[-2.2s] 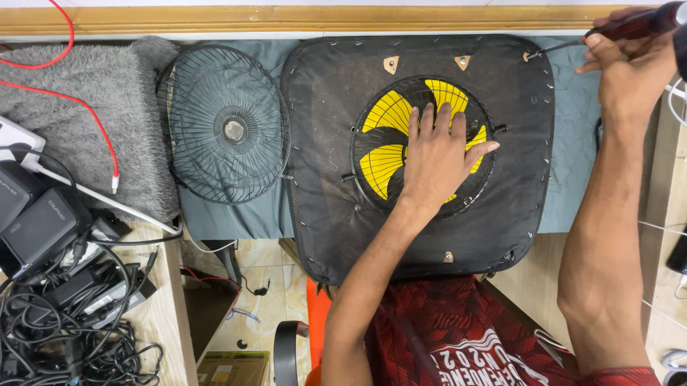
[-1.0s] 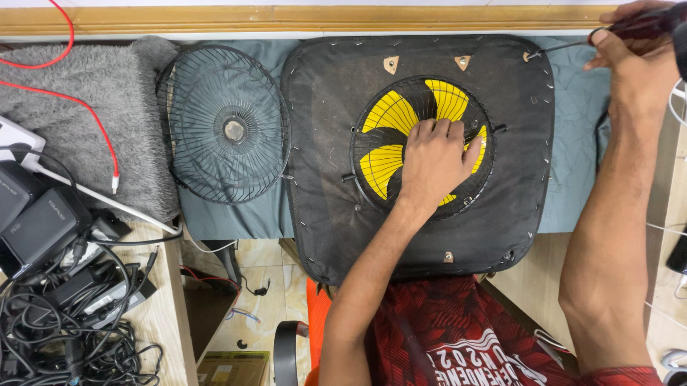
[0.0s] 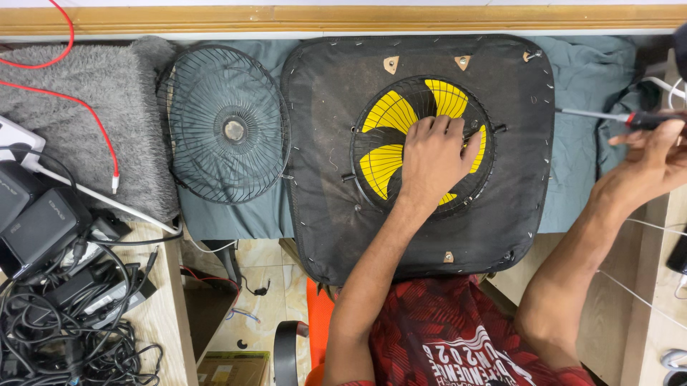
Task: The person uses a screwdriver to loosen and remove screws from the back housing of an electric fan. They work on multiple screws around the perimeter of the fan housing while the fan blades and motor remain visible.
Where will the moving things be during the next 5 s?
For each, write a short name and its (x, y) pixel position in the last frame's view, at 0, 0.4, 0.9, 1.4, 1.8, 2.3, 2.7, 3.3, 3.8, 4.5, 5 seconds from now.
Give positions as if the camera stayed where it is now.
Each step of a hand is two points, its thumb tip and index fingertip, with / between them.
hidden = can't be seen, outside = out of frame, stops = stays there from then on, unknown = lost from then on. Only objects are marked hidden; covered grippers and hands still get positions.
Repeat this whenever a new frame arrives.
red and black screwdriver: (638, 120) (634, 185) (565, 173) (577, 184) (535, 215) (433, 239) (420, 258) (396, 265) (396, 264) (400, 261) (402, 265)
left hand: (477, 134)/(457, 123) (478, 135)/(459, 126) (482, 134)/(463, 126) (478, 214)/(484, 200) (433, 243)/(429, 238) (369, 233)/(358, 215) (363, 242)/(354, 226) (390, 267)/(381, 250) (387, 268)/(382, 245) (387, 264)/(386, 258) (387, 267)/(386, 264)
right hand: (670, 123)/(657, 122) (658, 193)/(664, 193) (552, 174)/(566, 176) (565, 189)/(569, 191) (519, 216)/(520, 208) (427, 246)/(428, 228) (420, 265)/(418, 250) (399, 275)/(401, 260) (396, 272)/(399, 258) stops

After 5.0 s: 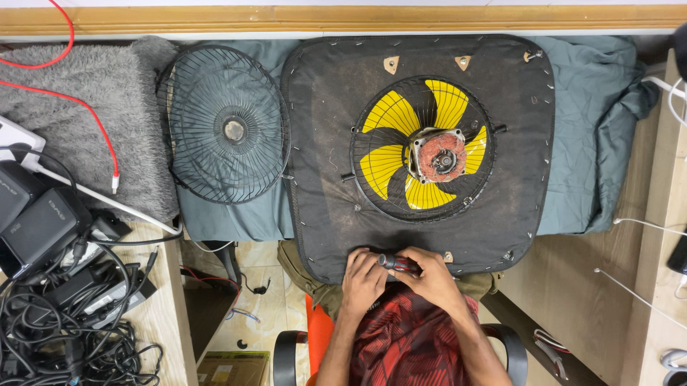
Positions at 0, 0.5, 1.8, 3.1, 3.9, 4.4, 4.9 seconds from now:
red and black screwdriver: (401, 265) (402, 271) (432, 300) (420, 298) (419, 300) (426, 302) (431, 282)
right hand: (392, 273)/(400, 259) (399, 276)/(398, 262) (417, 309)/(424, 291) (397, 308)/(416, 285) (395, 307)/(405, 289) (398, 307)/(408, 285) (414, 293)/(425, 274)

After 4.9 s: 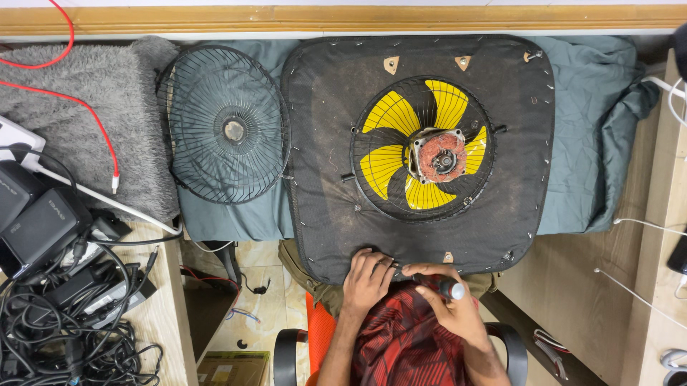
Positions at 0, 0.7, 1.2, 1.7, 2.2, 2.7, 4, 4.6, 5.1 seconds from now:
red and black screwdriver: (430, 282) (426, 293) (427, 295) (428, 283) (430, 293) (424, 294) (425, 297) (425, 284) (428, 290)
right hand: (414, 292)/(425, 274) (405, 304)/(417, 283) (411, 296)/(418, 280) (408, 294)/(423, 274) (409, 295)/(416, 277) (404, 301)/(418, 280) (404, 298)/(413, 279) (408, 292)/(416, 271) (404, 295)/(419, 276)

